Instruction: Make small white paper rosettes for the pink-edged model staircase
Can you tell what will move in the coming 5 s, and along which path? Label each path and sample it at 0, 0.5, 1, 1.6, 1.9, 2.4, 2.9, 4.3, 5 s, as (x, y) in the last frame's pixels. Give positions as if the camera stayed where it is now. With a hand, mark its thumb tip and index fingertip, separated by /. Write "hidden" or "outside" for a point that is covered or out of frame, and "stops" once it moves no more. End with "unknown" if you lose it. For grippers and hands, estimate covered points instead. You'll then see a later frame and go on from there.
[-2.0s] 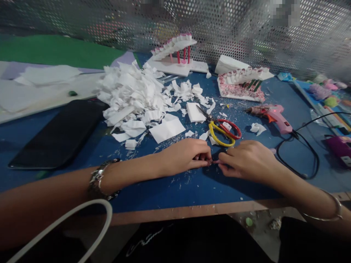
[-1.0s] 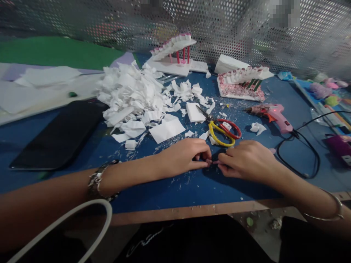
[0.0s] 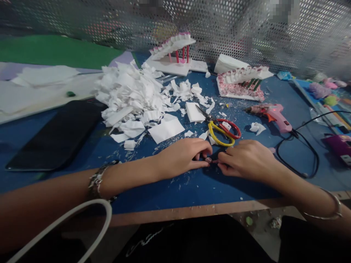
pink pen: (241, 156) (246, 154) (244, 155) (243, 155) (242, 155) (242, 155) (243, 157) (240, 135) (233, 128)
small white paper rosette: (208, 160) (209, 160) (210, 158) (210, 159) (209, 159) (208, 158) (209, 159) (211, 160) (212, 149)
red and yellow scissors: (219, 128) (219, 128) (219, 128) (219, 128) (219, 128) (219, 128) (219, 128) (219, 128) (197, 123)
left hand: (208, 165)/(210, 157) (207, 162)/(209, 161) (207, 159)/(211, 160) (207, 158)/(210, 158) (206, 159)/(210, 159) (204, 160)/(209, 158) (206, 158)/(208, 159) (210, 163)/(216, 163) (211, 149)/(215, 149)
right hand: (222, 161)/(228, 161) (224, 158)/(230, 159) (222, 159)/(229, 160) (222, 158)/(229, 160) (220, 159)/(228, 160) (222, 158)/(228, 159) (221, 161)/(228, 161) (230, 134)/(231, 136) (209, 139)/(205, 135)

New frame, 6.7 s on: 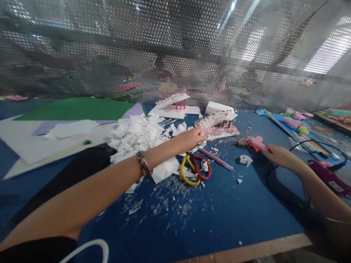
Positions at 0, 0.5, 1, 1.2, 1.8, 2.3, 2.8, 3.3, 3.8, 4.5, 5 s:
small white paper rosette: (199, 148) (201, 138) (206, 148) (206, 150) (208, 148) (207, 148) (206, 146) (200, 134) hidden hidden hidden
pink hot glue gun: (255, 143) (261, 126) (242, 133) (239, 133) (240, 133) (240, 133) (242, 132) (266, 140) (265, 147) stops
left hand: (199, 142)/(208, 142) (200, 140)/(206, 136) (206, 149)/(208, 144) (207, 150)/(207, 148) (206, 148)/(205, 148) (206, 148)/(205, 148) (205, 147)/(204, 146) (201, 137)/(199, 135) (213, 134)/(212, 133) (211, 136)/(211, 135) (205, 134)/(206, 131)
right hand: (261, 152)/(267, 156) (263, 139)/(267, 144) (243, 151)/(250, 144) (242, 152)/(249, 144) (245, 151)/(250, 140) (245, 151)/(251, 139) (245, 151)/(253, 140) (266, 153)/(279, 155) (260, 142)/(267, 140) (228, 133)/(228, 133) (214, 136)/(210, 135)

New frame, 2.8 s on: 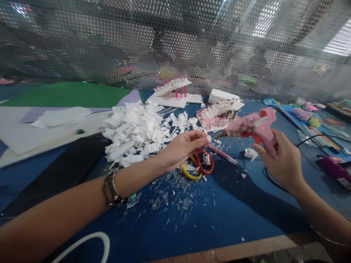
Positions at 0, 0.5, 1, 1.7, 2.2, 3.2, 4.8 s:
small white paper rosette: (209, 139) (203, 125) hidden hidden hidden hidden hidden
pink hot glue gun: (257, 124) (279, 133) (278, 142) stops
left hand: (208, 140)/(206, 139) (204, 129)/(202, 126) (216, 125)/(216, 124) (214, 127)/(214, 126) (207, 125)/(209, 121) (206, 127)/(208, 123) (206, 127)/(207, 124)
right hand: (252, 145)/(263, 132) (274, 147)/(288, 149) (268, 135)/(275, 133) (233, 124)/(233, 125) (218, 128)/(213, 126) (215, 127)/(212, 127) (211, 127)/(215, 126)

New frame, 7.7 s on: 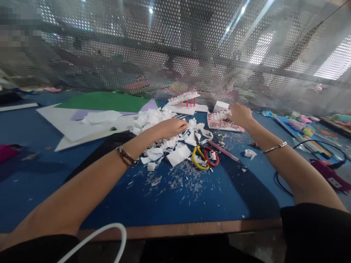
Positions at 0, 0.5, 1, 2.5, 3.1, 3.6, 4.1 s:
white paper strip: (179, 155) (179, 155) (181, 149) (214, 168) (223, 180) (227, 173) (226, 171)
left hand: (187, 127)/(182, 133) (184, 146)/(179, 149) (180, 147)/(183, 140) (194, 175)/(196, 178) (203, 194)/(202, 194) (206, 193)/(203, 196) (206, 190)/(202, 192)
right hand: (227, 115)/(229, 110) (199, 145)/(200, 142) (205, 148)/(205, 145) (230, 163)/(226, 167) (242, 171)/(236, 171) (211, 197)/(212, 198) (211, 193)/(215, 196)

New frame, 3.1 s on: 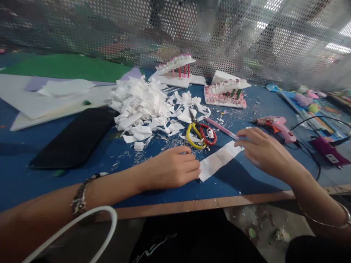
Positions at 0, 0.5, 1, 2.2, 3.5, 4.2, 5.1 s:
white paper strip: (220, 159) (224, 151) (224, 150) (225, 150) (206, 138) (204, 142) (204, 141)
left hand: (198, 174)/(197, 173) (201, 173)/(198, 175) (201, 170)/(197, 171) (200, 170)/(200, 168) (214, 168)/(209, 164) (211, 171)/(206, 172) (207, 168)/(207, 168)
right hand: (242, 150)/(235, 150) (207, 176)/(207, 177) (207, 172)/(211, 175) (208, 171)/(206, 172) (220, 160)/(219, 163) (216, 172)/(215, 173) (215, 170)/(214, 171)

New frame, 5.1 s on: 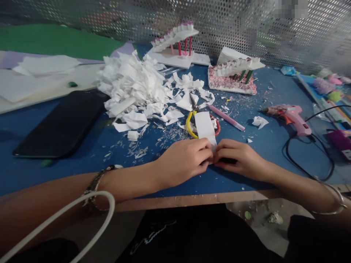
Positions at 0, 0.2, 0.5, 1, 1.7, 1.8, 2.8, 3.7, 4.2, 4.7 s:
white paper strip: (206, 132) (206, 133) (206, 132) (205, 128) (205, 131) (206, 131) (213, 130) (214, 135) stops
left hand: (208, 162)/(208, 161) (211, 167)/(208, 160) (210, 164)/(206, 163) (210, 161)/(207, 159) (212, 165)/(207, 159) (211, 163)/(206, 159) (218, 150)/(215, 149) (219, 147)/(213, 151) (217, 149)/(215, 152) (219, 154)/(217, 153)
right hand: (217, 164)/(215, 165) (217, 164)/(214, 165) (216, 162)/(214, 163) (214, 158)/(215, 160) (217, 160)/(214, 162) (217, 159)/(214, 161) (222, 149)/(217, 150) (220, 150)/(217, 147) (223, 153)/(217, 151) (221, 150)/(222, 151)

